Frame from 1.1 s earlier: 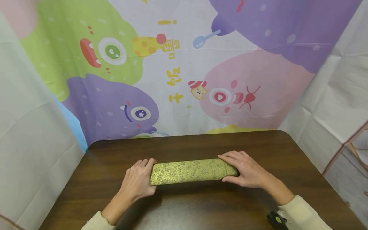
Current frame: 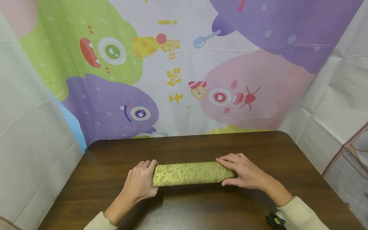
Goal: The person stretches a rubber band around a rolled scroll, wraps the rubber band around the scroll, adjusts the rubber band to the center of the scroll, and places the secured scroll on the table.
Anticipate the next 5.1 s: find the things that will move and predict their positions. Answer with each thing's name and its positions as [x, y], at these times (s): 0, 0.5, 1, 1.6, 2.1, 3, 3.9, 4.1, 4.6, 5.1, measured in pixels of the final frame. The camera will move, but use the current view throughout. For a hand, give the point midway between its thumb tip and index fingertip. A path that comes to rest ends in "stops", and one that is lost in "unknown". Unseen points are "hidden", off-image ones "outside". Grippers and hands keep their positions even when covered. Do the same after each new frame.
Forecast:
thin yellow rubber band: [226, 171] [226, 170] [224, 170] [222, 167] [224, 168] [223, 166] stops

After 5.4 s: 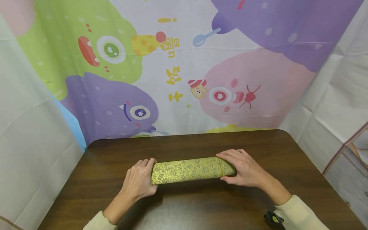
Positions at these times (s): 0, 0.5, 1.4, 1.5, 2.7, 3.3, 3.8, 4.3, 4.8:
right hand: [216, 164] [215, 164] [213, 165] [212, 165] [213, 166] stops

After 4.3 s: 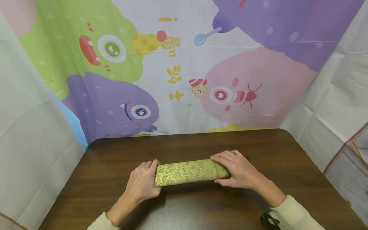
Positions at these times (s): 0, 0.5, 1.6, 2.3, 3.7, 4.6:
thin yellow rubber band: [216, 170] [215, 169] [213, 169] [213, 171] [211, 171] [209, 172]

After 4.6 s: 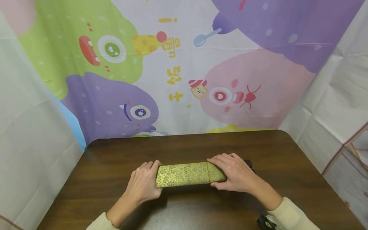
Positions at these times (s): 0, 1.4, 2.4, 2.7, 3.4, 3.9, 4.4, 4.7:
right hand: [206, 170] [203, 168] [203, 170] [201, 171] stops

